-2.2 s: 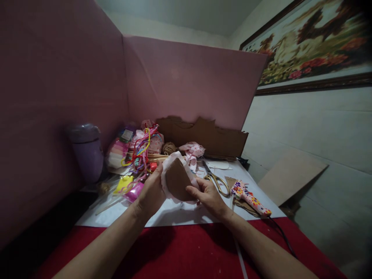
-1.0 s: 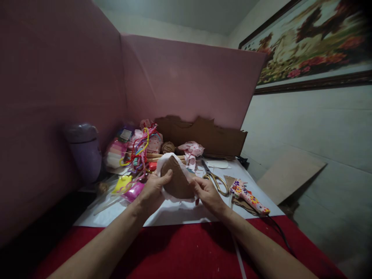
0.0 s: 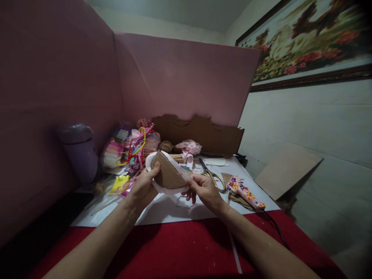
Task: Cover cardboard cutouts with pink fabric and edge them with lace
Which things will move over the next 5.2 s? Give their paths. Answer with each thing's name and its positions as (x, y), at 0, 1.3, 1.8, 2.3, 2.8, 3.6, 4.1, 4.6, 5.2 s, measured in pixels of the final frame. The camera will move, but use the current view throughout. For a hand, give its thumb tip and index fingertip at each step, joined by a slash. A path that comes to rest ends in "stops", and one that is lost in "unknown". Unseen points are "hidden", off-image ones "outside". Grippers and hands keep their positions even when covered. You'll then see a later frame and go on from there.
cardboard cutout with pink fabric: (168, 173) (167, 173) (169, 176) (169, 178) (171, 183) (168, 173) (170, 177) (168, 178) (179, 187)
left hand: (164, 164)/(164, 159) (163, 164)/(164, 160) (166, 165)/(167, 161) (159, 159)/(168, 158) (160, 160)/(172, 163) (162, 163)/(162, 158) (167, 167)/(168, 160) (166, 166)/(167, 160) (180, 182)/(183, 174)
right hand: (185, 179)/(187, 188) (187, 176)/(181, 187) (180, 188)/(182, 188) (181, 193)/(186, 194) (183, 200)/(190, 199) (185, 182)/(187, 188) (186, 182)/(184, 180) (192, 183)/(180, 182) (188, 178)/(188, 186)

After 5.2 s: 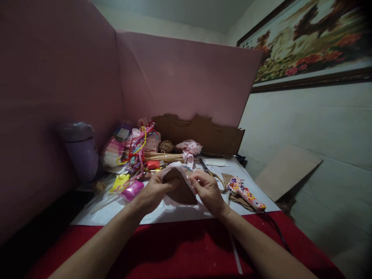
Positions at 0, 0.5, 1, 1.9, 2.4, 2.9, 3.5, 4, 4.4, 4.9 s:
cardboard cutout with pink fabric: (180, 187) (180, 191) (179, 190) (180, 195) (179, 193) (177, 188) (173, 179) (175, 183) (175, 183) (175, 173)
left hand: (182, 182)/(184, 174) (183, 181)/(186, 175) (182, 180)/(184, 173) (184, 183)/(187, 174) (183, 181)/(185, 173) (179, 177)/(180, 169) (173, 170)/(173, 164) (175, 172)/(176, 168) (174, 172)/(176, 167) (172, 174)/(180, 165)
right hand: (189, 178)/(188, 185) (186, 184)/(187, 191) (185, 187)/(182, 176) (183, 192)/(177, 170) (187, 185)/(182, 183) (188, 185)/(181, 177) (184, 183)/(186, 191) (184, 186)/(190, 194) (184, 186)/(192, 194) (188, 180)/(186, 182)

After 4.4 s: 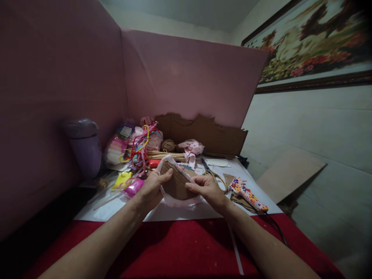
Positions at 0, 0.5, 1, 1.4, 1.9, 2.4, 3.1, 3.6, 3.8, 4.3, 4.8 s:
cardboard cutout with pink fabric: (178, 182) (177, 172) (177, 170) (175, 169) (174, 169) (173, 168) (173, 166) (175, 169) (183, 175) stops
left hand: (176, 171)/(179, 166) (176, 173)/(183, 164) (184, 182)/(184, 166) (180, 172)/(180, 167) (176, 167)/(177, 162) (177, 167)/(177, 162) (176, 168)/(176, 163) (179, 171)/(180, 167) (185, 181)/(188, 176) (187, 185)/(191, 180) (189, 185)/(193, 177)
right hand: (187, 185)/(194, 193) (190, 179)/(189, 181) (190, 178)/(187, 180) (203, 169)/(193, 181) (193, 176)/(192, 182) (194, 175)/(193, 182) (193, 180)/(190, 180) (196, 178)/(195, 182) (203, 173)/(192, 167) (190, 186)/(191, 161) (182, 200)/(191, 161)

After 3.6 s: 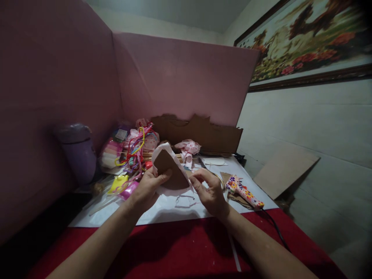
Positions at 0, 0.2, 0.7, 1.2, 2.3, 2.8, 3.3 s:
cardboard cutout with pink fabric: (170, 170) (178, 176) (178, 178) (177, 179) (170, 166) stops
floral hot glue gun: (241, 190) (241, 190) (241, 190) (241, 190) (240, 186) (241, 184) (250, 166)
left hand: (174, 172)/(175, 168) (180, 182)/(183, 177) (183, 186)/(187, 181) (184, 185)/(189, 178) (175, 173)/(172, 168) stops
right hand: (192, 178)/(190, 182) (197, 173)/(187, 168) (185, 187)/(185, 161) (178, 201)/(185, 161) (236, 188)/(238, 185) (241, 188)/(241, 180) (248, 177)/(249, 170)

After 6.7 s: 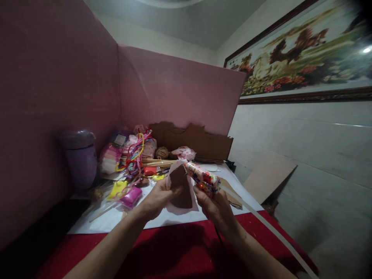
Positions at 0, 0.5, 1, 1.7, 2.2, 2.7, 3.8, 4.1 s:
right hand: (196, 188)/(193, 198) (196, 189)/(195, 202) (197, 190)/(197, 204) (195, 192)/(203, 214) (196, 193)/(200, 205) (193, 187)/(194, 198) (194, 186)/(196, 201) (195, 189)/(197, 204)

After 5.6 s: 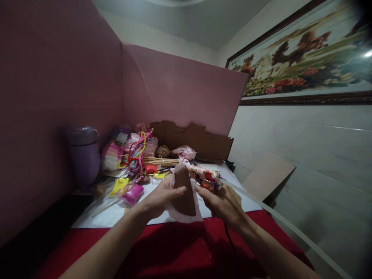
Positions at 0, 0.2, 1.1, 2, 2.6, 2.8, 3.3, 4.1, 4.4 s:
floral hot glue gun: (205, 177) (206, 179) (205, 182) (208, 180) (208, 182) (207, 179) (208, 188) stops
right hand: (196, 185)/(208, 206) (197, 188)/(200, 204) (198, 190)/(201, 205) (199, 188)/(206, 207) (200, 191)/(200, 204) (199, 188)/(199, 200) (201, 199)/(201, 211) stops

